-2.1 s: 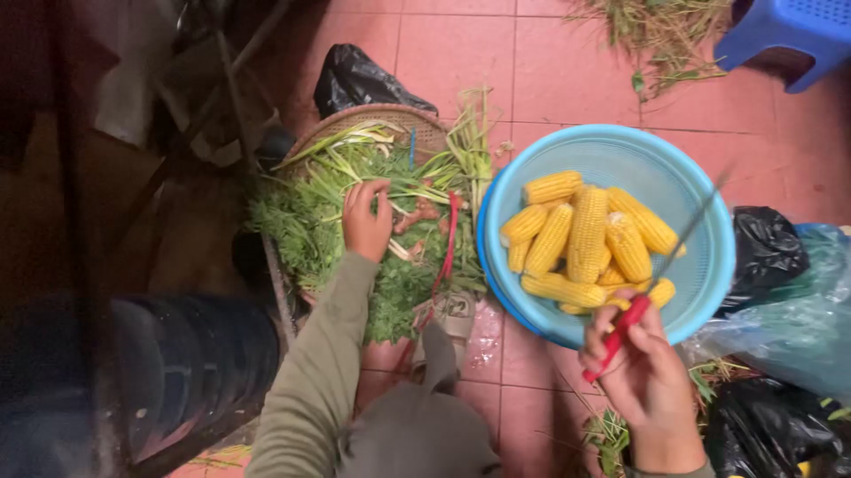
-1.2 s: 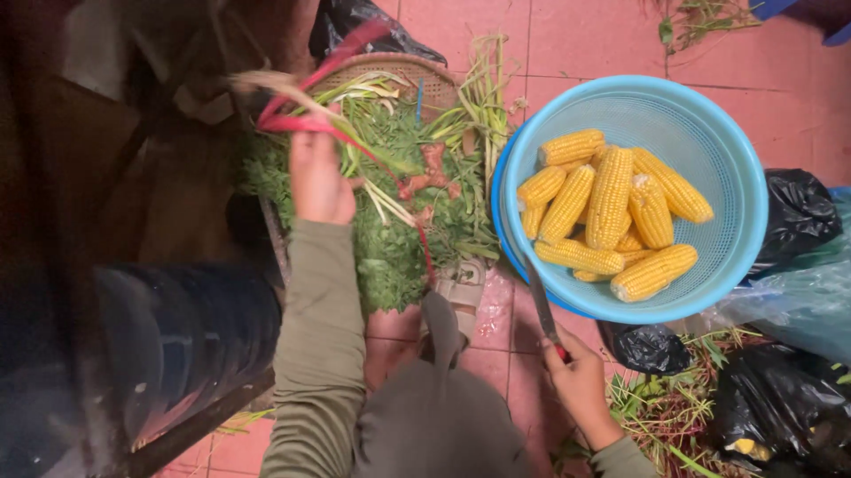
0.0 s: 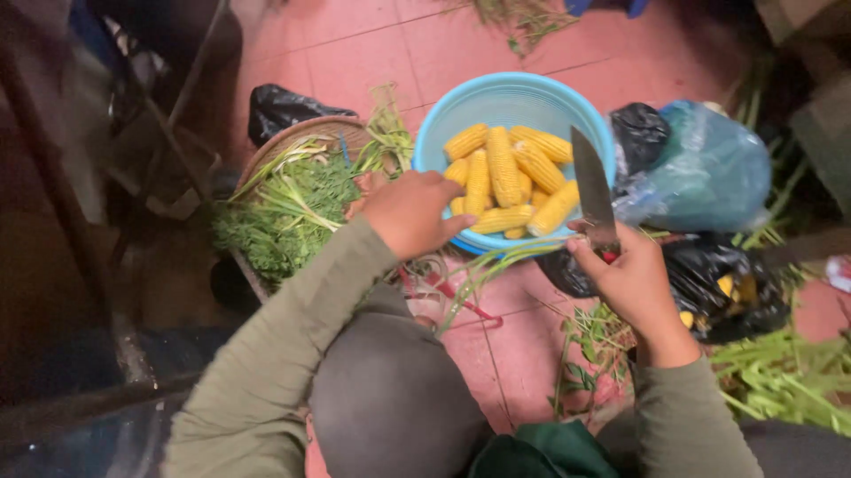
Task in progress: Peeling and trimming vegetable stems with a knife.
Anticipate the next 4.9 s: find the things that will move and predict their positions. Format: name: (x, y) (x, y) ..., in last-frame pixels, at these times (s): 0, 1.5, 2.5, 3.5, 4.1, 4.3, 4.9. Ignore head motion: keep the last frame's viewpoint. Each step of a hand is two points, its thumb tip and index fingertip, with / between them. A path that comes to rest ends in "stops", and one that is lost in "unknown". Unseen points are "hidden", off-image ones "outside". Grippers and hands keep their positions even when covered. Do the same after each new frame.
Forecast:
red-handled knife: (594, 202) (633, 283) (696, 278) (710, 270) (711, 264) (683, 265) (769, 258)
small bunch of green onions: (492, 263) (537, 324) (584, 287) (576, 265) (579, 274) (584, 286) (592, 240)
left hand: (468, 223)/(456, 194) (617, 304)/(616, 304) (598, 281)/(601, 283) (574, 269)/(568, 268) (600, 289)/(603, 280) (605, 291)/(633, 271) (622, 244)/(597, 251)
right hand: (575, 243)/(580, 228) (666, 284)/(614, 281) (634, 283)/(633, 292) (665, 281)/(680, 261) (643, 277)/(638, 275) (627, 285)/(626, 268) (701, 271)/(698, 264)

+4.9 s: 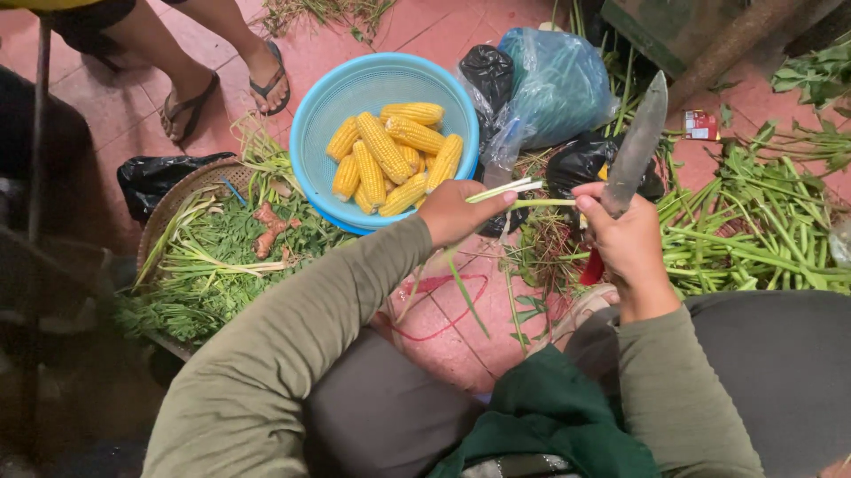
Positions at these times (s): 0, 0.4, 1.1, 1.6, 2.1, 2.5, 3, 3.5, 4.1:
red-handled knife: (628, 170) (632, 171) (658, 183) (574, 199) (641, 177) (591, 197) (582, 201) (566, 207) (699, 177)
small bunch of green onions: (485, 203) (502, 216) (505, 217) (510, 222) (495, 222) (505, 222) (503, 205) (511, 213) (447, 161)
left hand: (508, 199)/(496, 211) (518, 231)/(511, 231) (515, 230)/(513, 237) (519, 233)/(520, 244) (503, 229)/(508, 235) (519, 232)/(513, 235) (514, 209)/(518, 218) (524, 225)/(523, 219) (461, 157)/(461, 159)
right hand: (581, 200)/(578, 194) (571, 205)/(574, 188) (598, 192)/(588, 200) (534, 227)/(531, 237) (595, 196)/(593, 191) (545, 220)/(544, 225) (546, 222)/(539, 220) (528, 232)/(523, 228) (652, 201)/(670, 182)

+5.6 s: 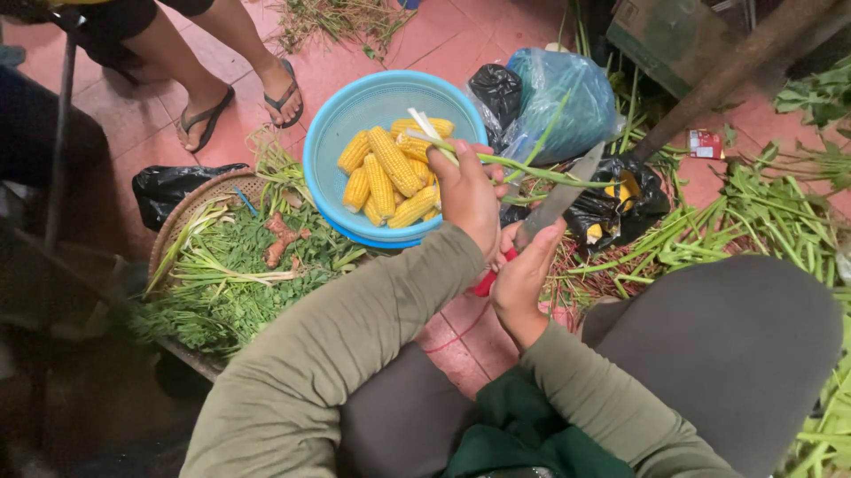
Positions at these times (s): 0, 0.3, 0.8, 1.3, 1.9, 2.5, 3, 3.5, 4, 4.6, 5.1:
red-handled knife: (548, 212) (537, 215) (570, 212) (578, 192) (600, 199) (554, 178) (544, 210) (544, 213) (526, 210) (522, 210) (532, 191)
small bunch of green onions: (485, 157) (491, 167) (488, 162) (494, 166) (486, 171) (468, 174) (443, 166) (388, 163) stops
green onion stalk: hidden hidden hidden hidden hidden hidden hidden hidden (235, 275) (235, 284) (277, 248)
left hand: (463, 141)/(467, 147) (464, 149)/(475, 158) (453, 136)/(464, 145) (460, 139)/(464, 143) (479, 152)/(478, 152) (470, 154)/(467, 151) (451, 164)/(447, 151) (336, 142)/(332, 148) (282, 309)/(262, 309) (252, 286)/(251, 281) (369, 190)/(373, 177)
right hand: (553, 226)/(534, 205) (544, 236)/(523, 206) (593, 210)/(550, 214) (593, 201)/(558, 186) (618, 201)/(582, 196) (559, 196)/(538, 199) (562, 203)/(526, 210) (558, 206)/(526, 217) (539, 200)/(510, 213) (535, 201)/(509, 214) (549, 197)/(512, 179)

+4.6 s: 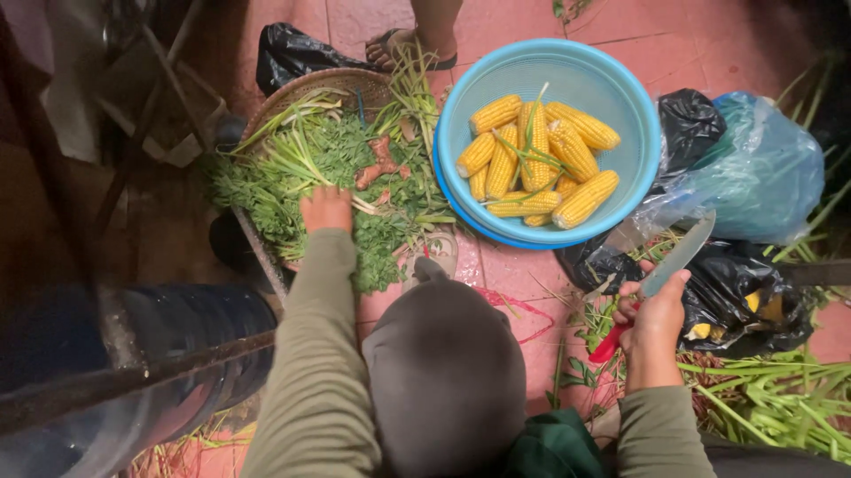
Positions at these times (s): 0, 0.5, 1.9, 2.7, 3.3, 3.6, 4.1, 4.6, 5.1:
red-handled knife: (665, 272) (722, 276) outside outside outside outside outside outside (818, 321)
green onion stalk: (326, 186) (416, 194) (733, 313) (692, 287) (621, 237) (655, 266) (671, 287) (674, 294) (661, 289)
left hand: (341, 197)/(342, 191) (549, 186)/(561, 173) (741, 316)/(743, 300) (678, 299)/(676, 289) (593, 242)/(597, 237) (623, 262)/(628, 263) (688, 309)/(682, 294) (690, 310)/(686, 309) (708, 310)/(689, 293)
right hand: (689, 273)/(643, 266) (750, 298)/(698, 247) (825, 324)/(807, 311) (775, 310)/(780, 306) outside (784, 307)/(773, 285) (779, 311)/(755, 300) (778, 312)/(764, 311) (735, 310)/(722, 308)

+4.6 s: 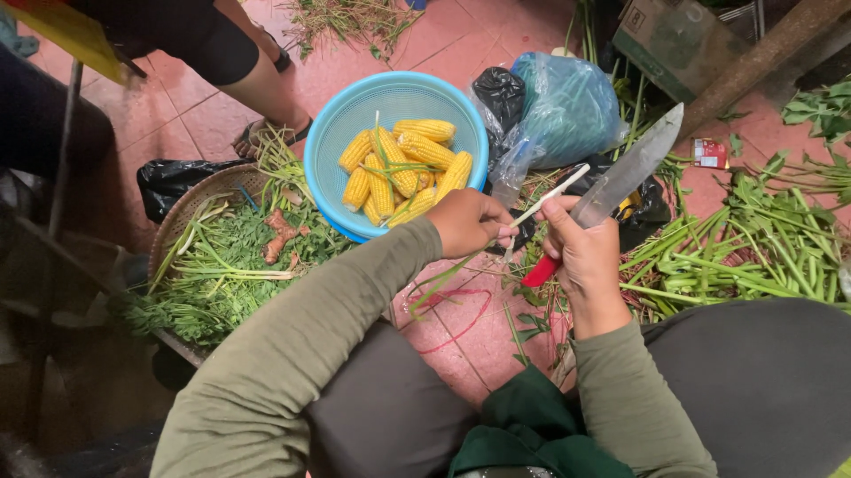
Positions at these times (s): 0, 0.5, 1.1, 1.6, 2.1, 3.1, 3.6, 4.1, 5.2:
red-handled knife: (614, 186) (575, 195) (700, 175) (569, 192) (593, 185) (550, 181) (495, 188) (496, 185) (552, 190)
green onion stalk: (511, 226) (502, 227) (448, 192) (499, 218) (507, 218) (393, 148) stops
green onion stalk: hidden hidden hidden hidden hidden (252, 278) (233, 274) (236, 211) (520, 240)
left hand: (510, 231)/(512, 232) (520, 225)/(506, 220) (456, 181)/(455, 182) (513, 211)/(521, 216) (511, 215)/(510, 230) (247, 252)/(234, 256) (278, 275)/(280, 275) (238, 175)/(242, 158) (531, 237)/(528, 239)
right hand: (549, 202)/(546, 206) (527, 215)/(521, 218) (640, 178)/(639, 178) (522, 215)/(513, 202) (531, 209)/(530, 210) (529, 207)/(538, 208) (487, 212)/(493, 201) (484, 209)/(486, 203) (573, 202)/(530, 215)

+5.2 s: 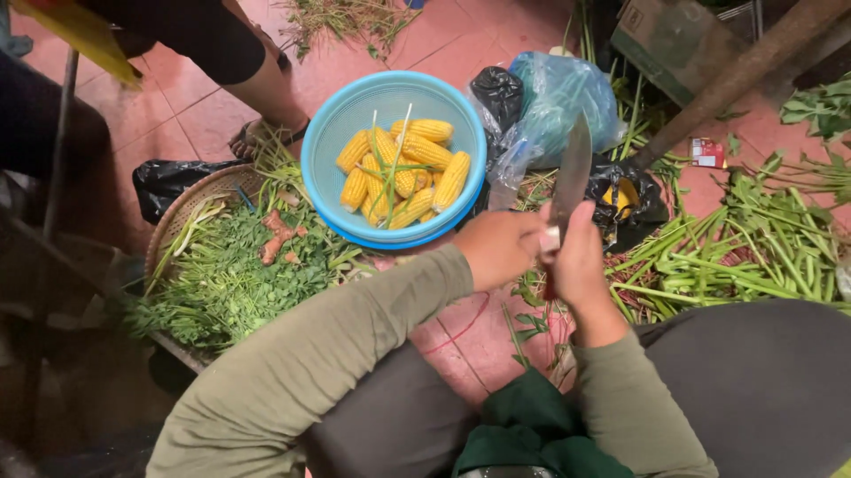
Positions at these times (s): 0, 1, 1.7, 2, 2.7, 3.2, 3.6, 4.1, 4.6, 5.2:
red-handled knife: (568, 193) (614, 184) (597, 201) (752, 197) (625, 172) (626, 181) (577, 197) (559, 202) (613, 190) (596, 190)
green onion stalk: (535, 242) (546, 221) (536, 224) (554, 222) (532, 203) (541, 215) (517, 192) (456, 158) (366, 160) (366, 160)
green onion stalk: (525, 248) (507, 215) (504, 218) (502, 215) (493, 202) (499, 209) (480, 193) (452, 178) (542, 198) (539, 207)
left hand: (546, 240)/(542, 241) (536, 244)/(538, 232) (532, 251)/(513, 233) (530, 239)/(524, 232) (520, 217)/(513, 208) (529, 235)/(520, 223) (514, 211)/(510, 207) (472, 143)/(486, 132) (538, 232)/(534, 208) (519, 224)/(507, 200)
right hand: (590, 205)/(544, 217) (572, 208)/(570, 214) (542, 228)/(544, 223) (667, 187)/(670, 189) (562, 205)/(576, 190) (559, 199)/(560, 202) (538, 209)/(532, 222) (504, 227)/(507, 203) (548, 208)/(539, 212) (544, 213)/(541, 214)

